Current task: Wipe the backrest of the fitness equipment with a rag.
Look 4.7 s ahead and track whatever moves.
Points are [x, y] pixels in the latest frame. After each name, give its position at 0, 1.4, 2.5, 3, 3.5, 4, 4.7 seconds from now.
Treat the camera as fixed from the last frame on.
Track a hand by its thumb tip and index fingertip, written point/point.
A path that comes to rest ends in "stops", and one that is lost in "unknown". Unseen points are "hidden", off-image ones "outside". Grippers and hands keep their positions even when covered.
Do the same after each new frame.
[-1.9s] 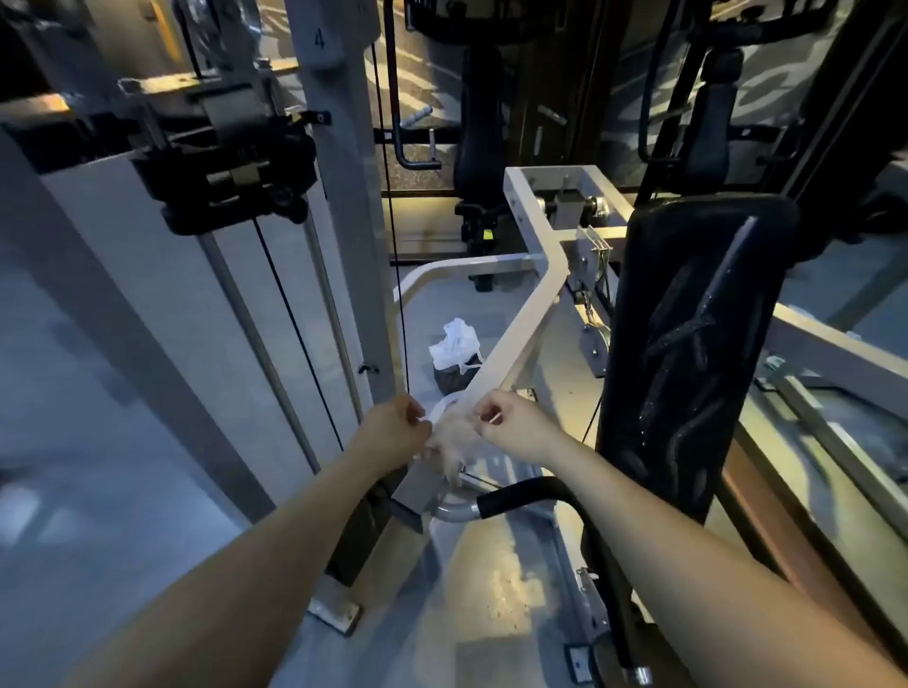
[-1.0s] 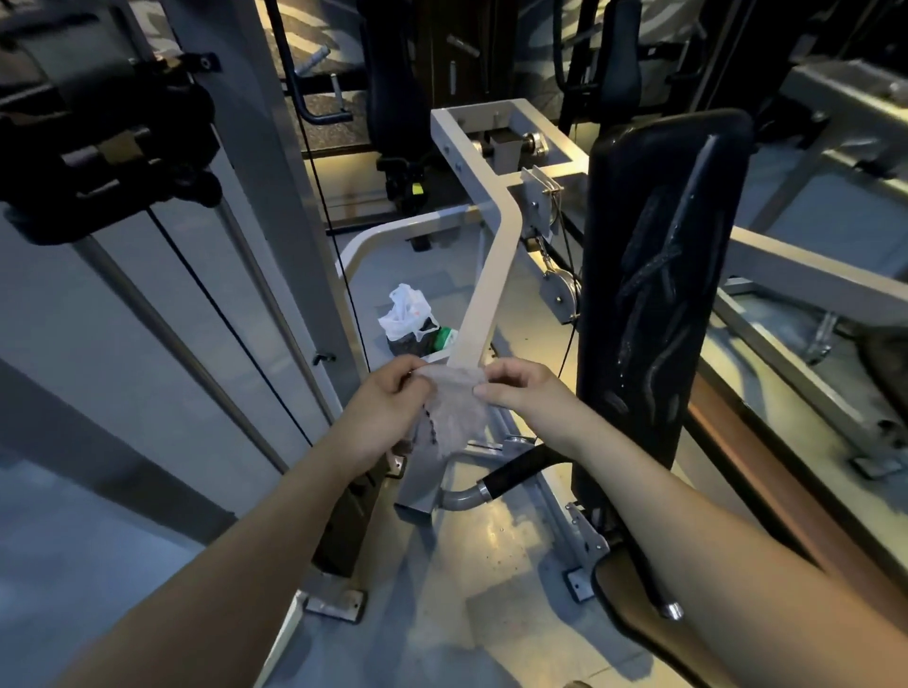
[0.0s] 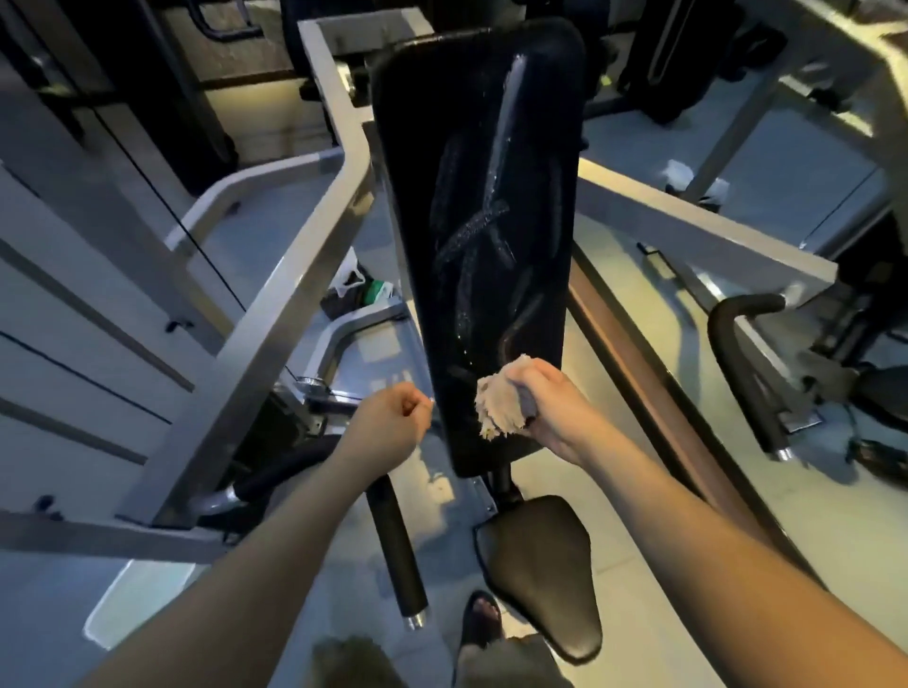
small beige rag: [501, 401] [554, 487] [551, 426] [554, 428] [554, 428] [540, 439] [491, 469]
left hand: [424, 408]/[429, 420] [474, 480]/[459, 472] [453, 453]/[442, 438] [451, 454]/[438, 443] [451, 453]/[438, 441] [451, 451]/[442, 439] [457, 459]/[445, 437]
right hand: [506, 373]/[497, 378] [554, 476]/[554, 480] [555, 438]/[550, 431] [557, 442]/[553, 430] [560, 441]/[558, 425] [548, 449]/[544, 439] [506, 475]/[497, 463]

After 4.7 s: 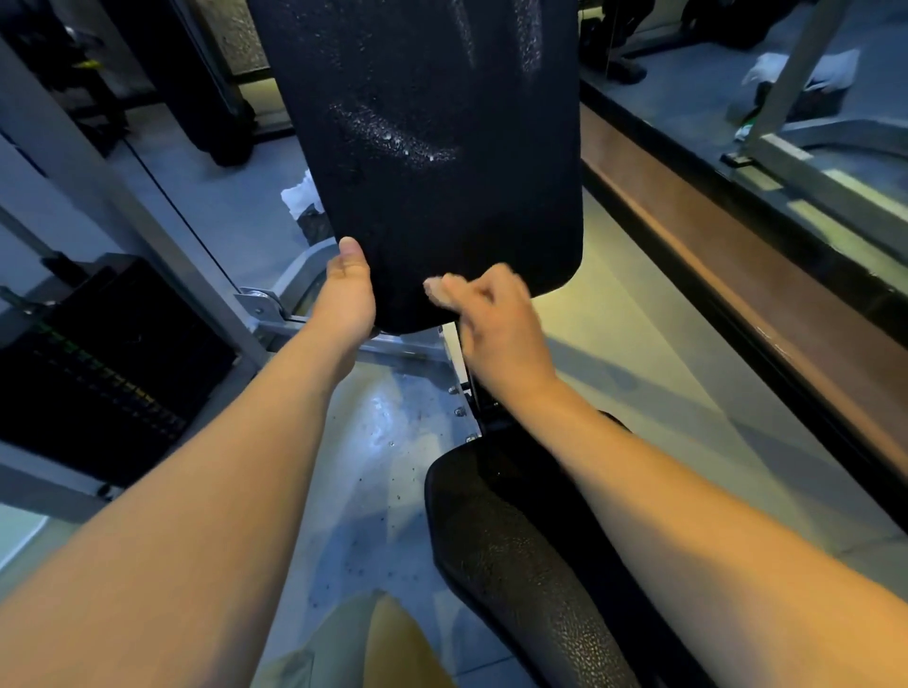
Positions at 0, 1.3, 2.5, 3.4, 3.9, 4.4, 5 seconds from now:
small beige rag: [436, 291] [417, 245] [395, 247] [421, 299] [376, 327] [361, 275] [362, 212]
left hand: [339, 230]/[358, 250] [346, 236]/[371, 255] [341, 238]/[371, 255] [346, 238]/[374, 254] [330, 306]/[348, 249] [321, 293]/[343, 256] [322, 314]/[344, 259]
right hand: [471, 309]/[448, 275] [447, 286]/[426, 241] [418, 274]/[402, 238] [455, 325]/[430, 289] [420, 352]/[387, 320] [399, 284]/[379, 266] [404, 230]/[377, 210]

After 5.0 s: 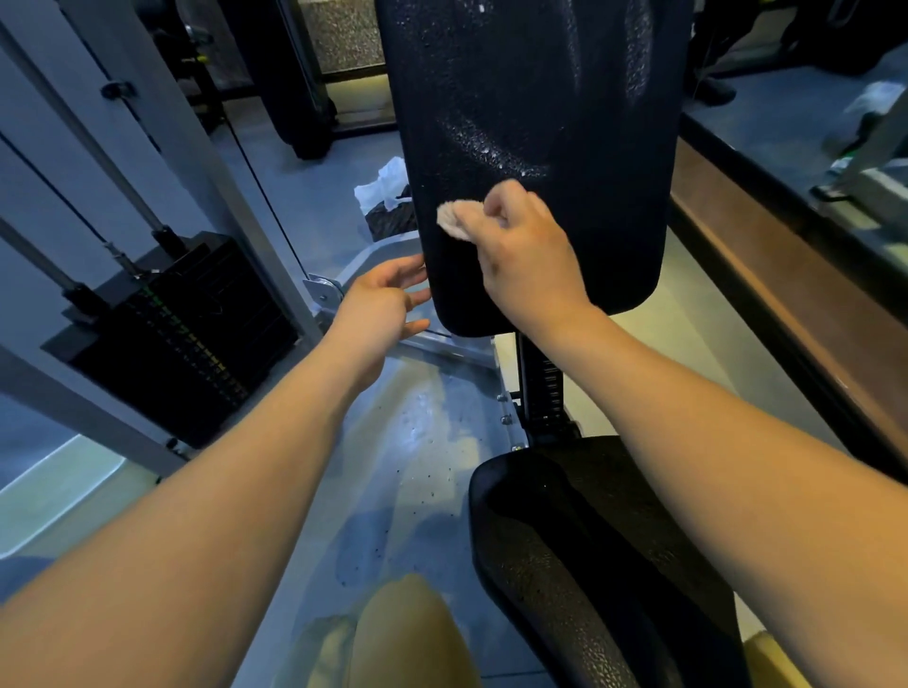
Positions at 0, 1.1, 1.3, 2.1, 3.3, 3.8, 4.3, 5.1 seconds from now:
small beige rag: [453, 220] [567, 255] [567, 227] [540, 233] [639, 312] [575, 340] [519, 350] [520, 358]
left hand: [400, 310]/[425, 261] [455, 278]/[434, 243] [454, 275]/[436, 246] [457, 278]/[447, 253] [477, 276]/[424, 256] [474, 278]/[422, 258] [475, 279]/[421, 257] [523, 336]/[527, 351]
right hand: [490, 240]/[465, 219] [576, 299]/[575, 239] [541, 259]/[553, 255] [549, 243]/[541, 214] [652, 314]/[645, 296] [575, 342]/[572, 328] [526, 354]/[520, 342] [532, 354]/[521, 346]

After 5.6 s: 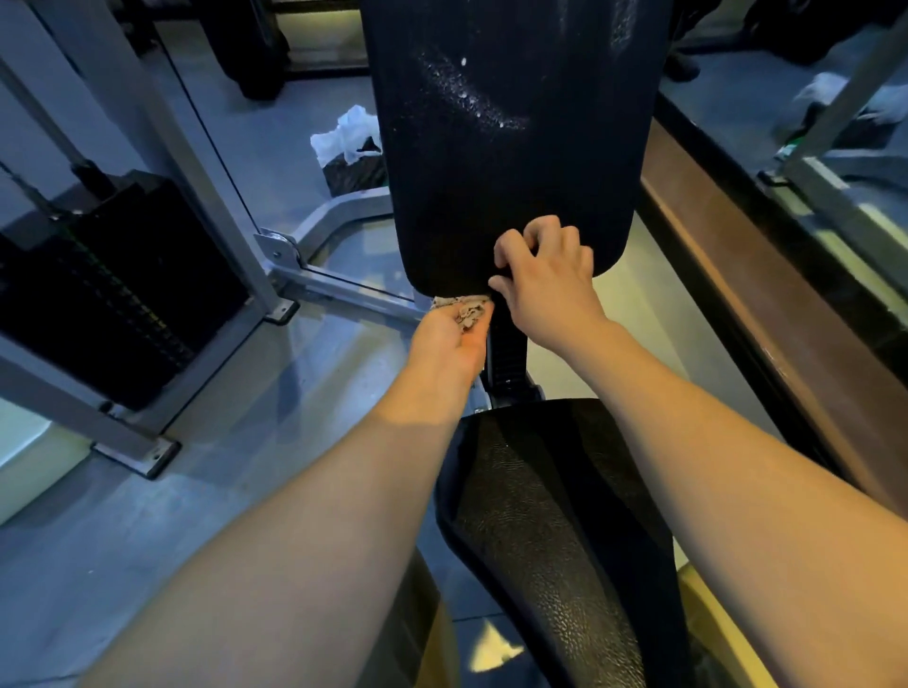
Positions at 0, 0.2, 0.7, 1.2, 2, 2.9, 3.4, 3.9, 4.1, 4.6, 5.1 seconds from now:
small beige rag: [465, 309] [433, 311] [390, 272] [393, 231] [389, 202] [454, 113] [465, 135] [493, 174] [504, 89] [535, 77] [535, 103]
left hand: [463, 291]/[482, 310] [429, 304]/[434, 293] [395, 272]/[406, 277] [406, 239]/[362, 213] [393, 212]/[405, 216] [448, 174]/[456, 124] [487, 159]/[474, 179] [488, 207]/[514, 192] [483, 128]/[502, 90] [516, 127]/[543, 74] [528, 92]/[541, 65]
right hand: [497, 278]/[507, 260] [497, 275]/[507, 256] [493, 271]/[505, 255] [485, 261]/[508, 247] [458, 252]/[485, 222] [504, 271]/[502, 245] [500, 266]/[497, 244] [489, 277]/[499, 249] [493, 278]/[500, 252] [498, 275]/[498, 253] [544, 149]/[550, 121]

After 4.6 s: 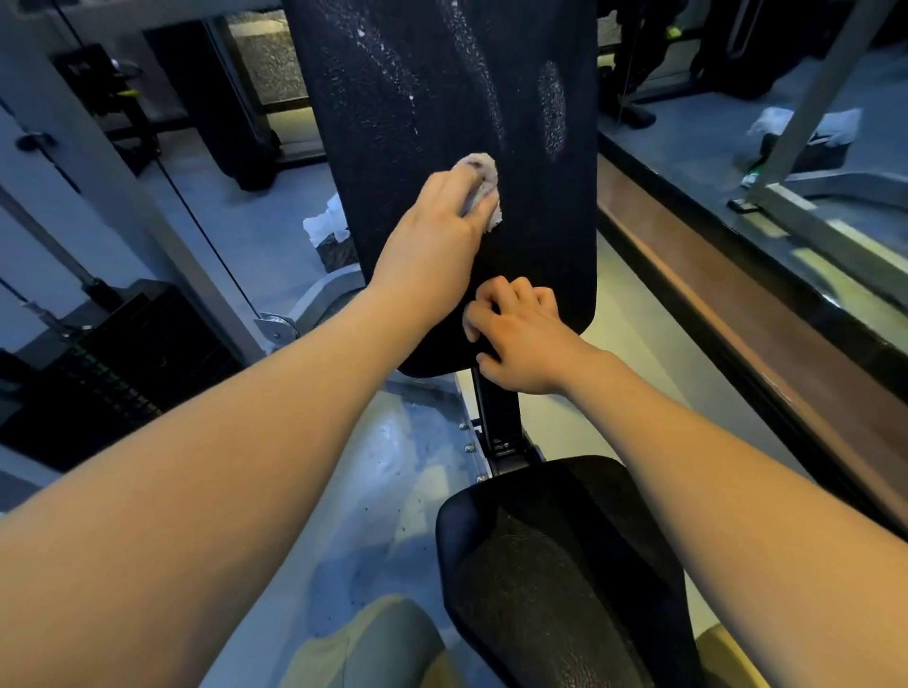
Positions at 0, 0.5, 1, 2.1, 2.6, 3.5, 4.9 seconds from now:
small beige rag: [482, 186] [484, 209] [461, 197] [519, 199] [502, 235] [551, 236] [581, 192]
left hand: [472, 228]/[489, 182] [476, 201]/[485, 177] [410, 286]/[396, 177] [409, 275]/[400, 175] [412, 274]/[401, 173] [438, 277]/[405, 173] [483, 327]/[484, 211]
right hand: [476, 354]/[473, 335] [497, 247]/[499, 224] [451, 233]/[472, 176] [530, 218]/[528, 185] [510, 258]/[508, 214] [571, 219]/[559, 221] [575, 222]/[587, 184]

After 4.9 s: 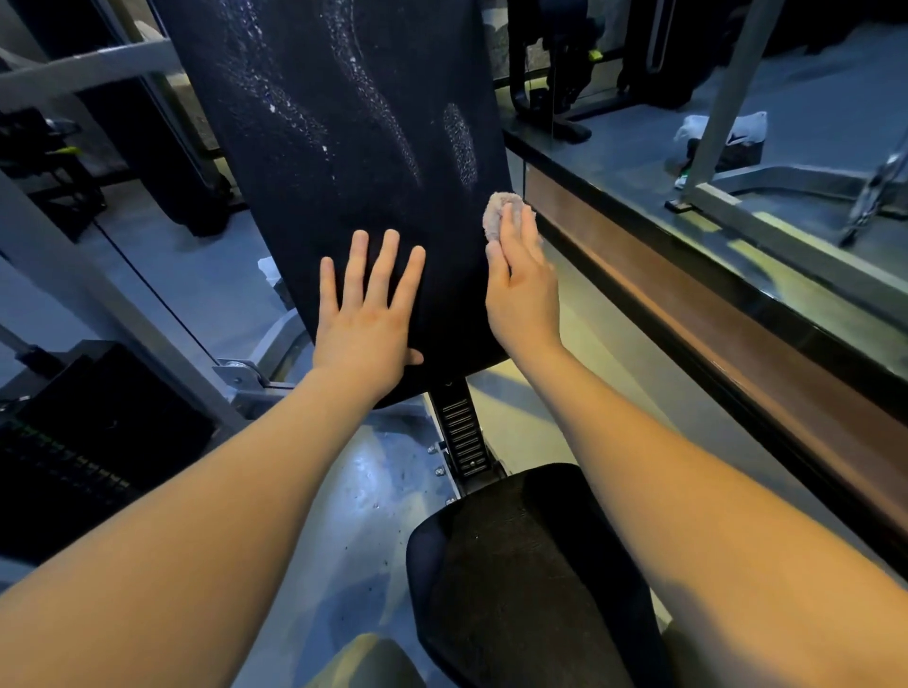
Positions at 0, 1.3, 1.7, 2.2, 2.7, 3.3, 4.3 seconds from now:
small beige rag: [499, 216] [527, 259] [526, 358] [504, 127] [491, 79] [478, 191] [442, 167]
left hand: [425, 352]/[408, 243] [420, 347]/[406, 246] [421, 348]/[405, 248] [419, 345]/[403, 245] [413, 345]/[403, 247] [393, 311]/[372, 220] [354, 319]/[255, 180]
right hand: [497, 244]/[505, 207] [532, 255]/[525, 299] [527, 331]/[512, 339] [494, 119]/[510, 155] [491, 91]/[471, 92] [501, 201]/[484, 177] [464, 193]/[449, 158]

